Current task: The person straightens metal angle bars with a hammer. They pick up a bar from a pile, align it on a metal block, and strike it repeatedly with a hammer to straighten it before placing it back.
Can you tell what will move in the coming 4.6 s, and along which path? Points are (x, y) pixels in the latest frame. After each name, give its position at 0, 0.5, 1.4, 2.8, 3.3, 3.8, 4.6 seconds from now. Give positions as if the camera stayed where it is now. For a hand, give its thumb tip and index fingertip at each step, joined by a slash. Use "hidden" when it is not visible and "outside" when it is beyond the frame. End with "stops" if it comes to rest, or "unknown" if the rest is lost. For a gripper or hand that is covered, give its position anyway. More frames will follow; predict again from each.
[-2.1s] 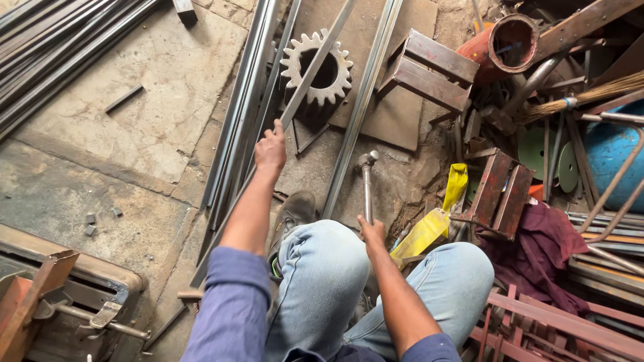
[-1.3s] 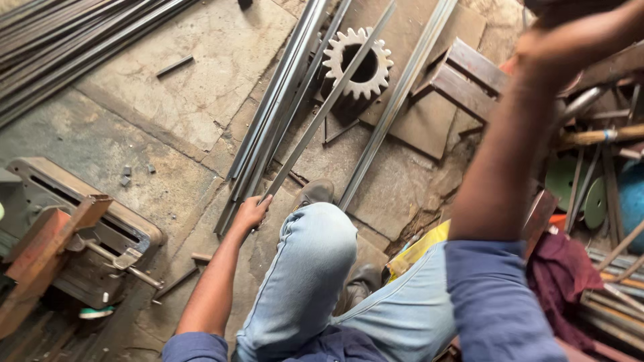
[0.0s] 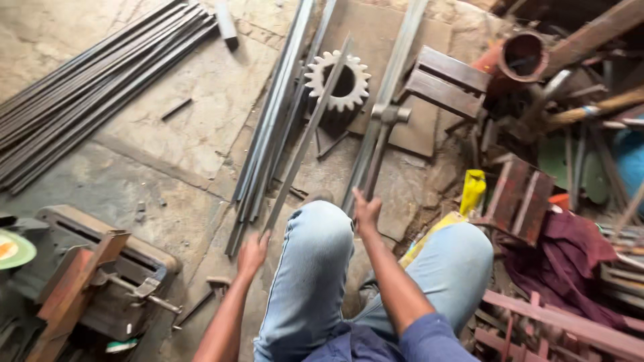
long grey metal angle bar: (310, 131) (339, 103) (333, 111) (403, 102) (332, 102) (337, 104) (329, 109)
steel-handled hammer: (380, 151) (379, 200) (385, 195) hidden (384, 208) (432, 107) (435, 24)
left hand: (270, 233)/(262, 236) (297, 211)/(286, 193) (291, 178)/(307, 186) (389, 170)/(427, 172) (280, 232)/(264, 223) (304, 184)/(296, 168) (289, 204)/(283, 188)
right hand: (354, 190)/(357, 199) (366, 215)/(361, 216) (379, 194)/(383, 193) (393, 195)/(399, 186) (371, 211)/(374, 216) (417, 155)/(404, 160) (432, 36)/(410, 55)

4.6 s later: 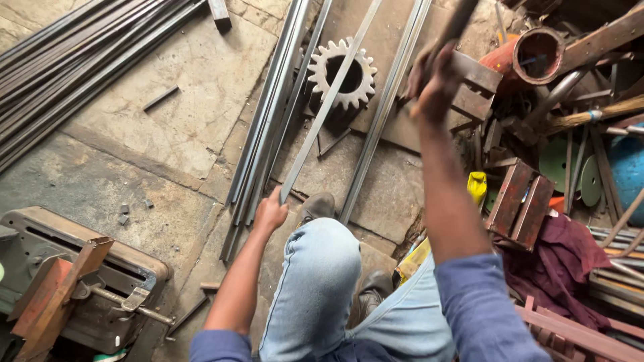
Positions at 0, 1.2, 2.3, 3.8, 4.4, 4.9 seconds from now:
long grey metal angle bar: (328, 103) (346, 125) (462, 140) (446, 136) (464, 138) (438, 137)
steel-handled hammer: (458, 22) (390, 213) (366, 236) hidden hidden (393, 190)
left hand: (286, 203)/(279, 186) (281, 230)/(282, 227) (438, 216)/(475, 189) (439, 275)/(454, 226) (443, 272)/(459, 233) (429, 227)/(434, 221)
right hand: (454, 36)/(426, 54) (368, 214)/(373, 220) (363, 196)/(360, 195) (367, 197)/(363, 192) (371, 214)/(369, 208) (386, 198)/(383, 194)

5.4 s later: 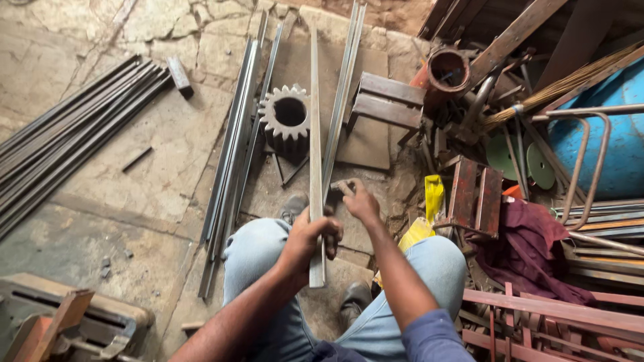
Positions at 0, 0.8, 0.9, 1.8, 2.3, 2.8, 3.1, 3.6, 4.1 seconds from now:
long grey metal angle bar: (315, 136) (316, 128) (322, 129) (344, 114) (340, 113) (311, 122) (284, 148) (286, 142) (290, 143)
steel-handled hammer: (337, 196) hidden hidden hidden hidden hidden (349, 210) (348, 206) (344, 204)
left hand: (331, 223)/(330, 212) (320, 215)/(331, 191) (320, 226)/(334, 182) (363, 179)/(388, 158) (361, 170)/(378, 162) (317, 183)/(323, 158) (263, 264)/(250, 227) (267, 232)/(249, 221) (277, 204)/(266, 197)
right hand: (347, 200)/(353, 182) (335, 197)/(344, 181) (340, 190)/(340, 185) (387, 185)/(394, 177) (392, 189)/(399, 193) (340, 211)/(346, 201) (343, 225)/(352, 209) (339, 223)/(349, 207) (335, 224)/(344, 208)

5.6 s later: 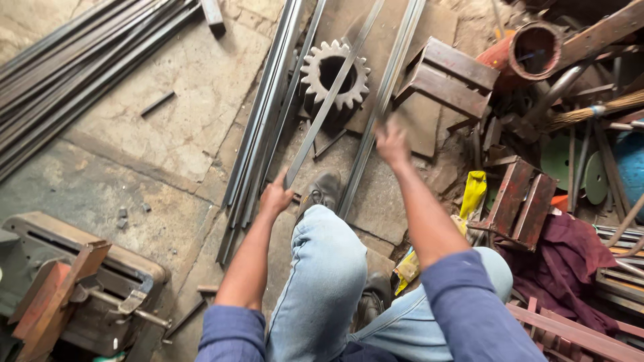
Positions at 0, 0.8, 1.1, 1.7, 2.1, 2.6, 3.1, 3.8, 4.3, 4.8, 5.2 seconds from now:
long grey metal angle bar: (325, 108) (383, 131) (432, 121) (449, 118) (417, 127) (320, 111) (329, 102) (309, 122) (300, 146) (294, 151) (310, 115)
steel-handled hammer: (383, 101) (384, 198) (381, 196) (381, 195) (380, 192) (384, 197) (406, 185) (381, 198) (463, 88) (360, 109) (385, 163)
left hand: (288, 192)/(284, 167) (376, 146)/(384, 144) (419, 117)/(436, 113) (438, 94)/(444, 100) (415, 108)/(417, 106) (290, 188)/(281, 189) (308, 117)/(309, 134) (286, 183)/(277, 203) (262, 237)/(253, 258) (258, 249)/(249, 270) (296, 179)/(285, 169)
right hand: (381, 116)/(386, 117) (366, 219)/(370, 226) (365, 223)/(367, 227) (366, 224)/(364, 225) (370, 222)/(369, 219) (374, 230)/(384, 227) (404, 195)/(413, 187) (374, 204)/(376, 202) (444, 141)/(424, 149) (359, 137)/(362, 137) (368, 197)/(371, 208)

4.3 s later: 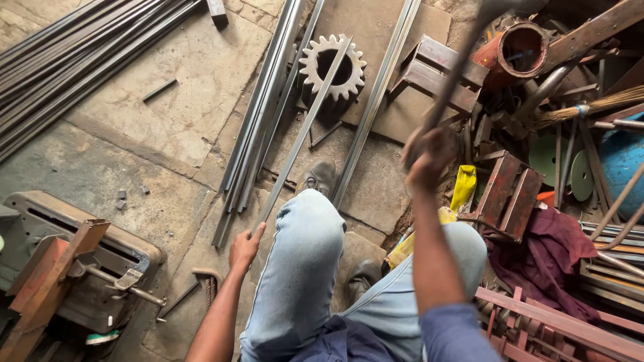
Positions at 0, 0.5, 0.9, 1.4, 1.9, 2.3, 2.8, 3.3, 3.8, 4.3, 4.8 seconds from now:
long grey metal angle bar: (302, 139) (296, 144) (313, 108) (317, 104) (316, 102) (361, 98) (440, 73) (436, 72) (431, 58) (321, 110) (327, 105)
steel-handled hammer: (455, 78) (360, 104) (384, 156) (379, 194) (391, 188) (394, 185) hidden hidden hidden (379, 191) (414, 144)
left hand: (263, 225)/(254, 245) (259, 236)/(249, 256) (298, 169)/(287, 160) (276, 234)/(262, 224) (269, 218)/(258, 214) (341, 145)/(370, 147) (451, 165)/(475, 115) (454, 170)/(485, 122) (449, 141)/(478, 114) (289, 226)/(285, 223) (308, 160)/(299, 178)
right hand: (437, 128)/(418, 137) (359, 130)/(362, 131) (366, 188)/(369, 200) (362, 205)/(365, 206) (389, 184)/(399, 172) (384, 174)/(394, 179) (392, 177)/(402, 165) (400, 167)/(410, 149) (400, 168)/(411, 147) (371, 206)/(383, 198) (397, 172)/(389, 177)

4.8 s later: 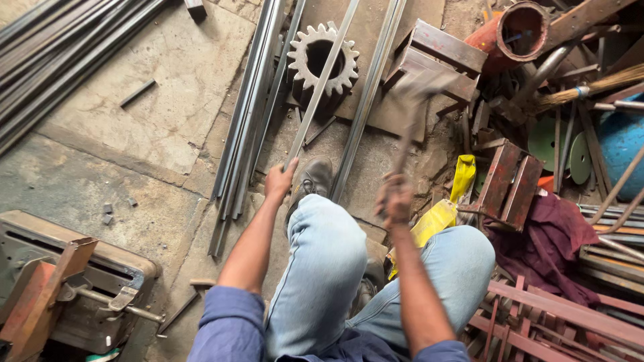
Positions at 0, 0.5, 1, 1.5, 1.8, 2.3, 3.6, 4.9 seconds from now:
long grey metal angle bar: (314, 101) (312, 100) (310, 90) (306, 97) (311, 94) (310, 125) (249, 159) (345, 88)
steel-handled hammer: (406, 141) (369, 81) outside (384, 103) (381, 165) (384, 181) (384, 181) (378, 183)
left hand: (297, 160)/(289, 178) (300, 141)/(292, 159) (311, 100)/(303, 118) (305, 116)/(298, 134) (287, 165)/(274, 176) (251, 263)/(240, 273) (158, 266)/(125, 265) (309, 164)/(337, 157)
right hand: (390, 171)/(381, 177) (372, 114)/(363, 118) (478, 32)/(452, 26) (366, 143)/(370, 161) (363, 187)/(367, 199) (316, 140)/(321, 137) (241, 166)/(242, 163) (359, 205)/(367, 196)

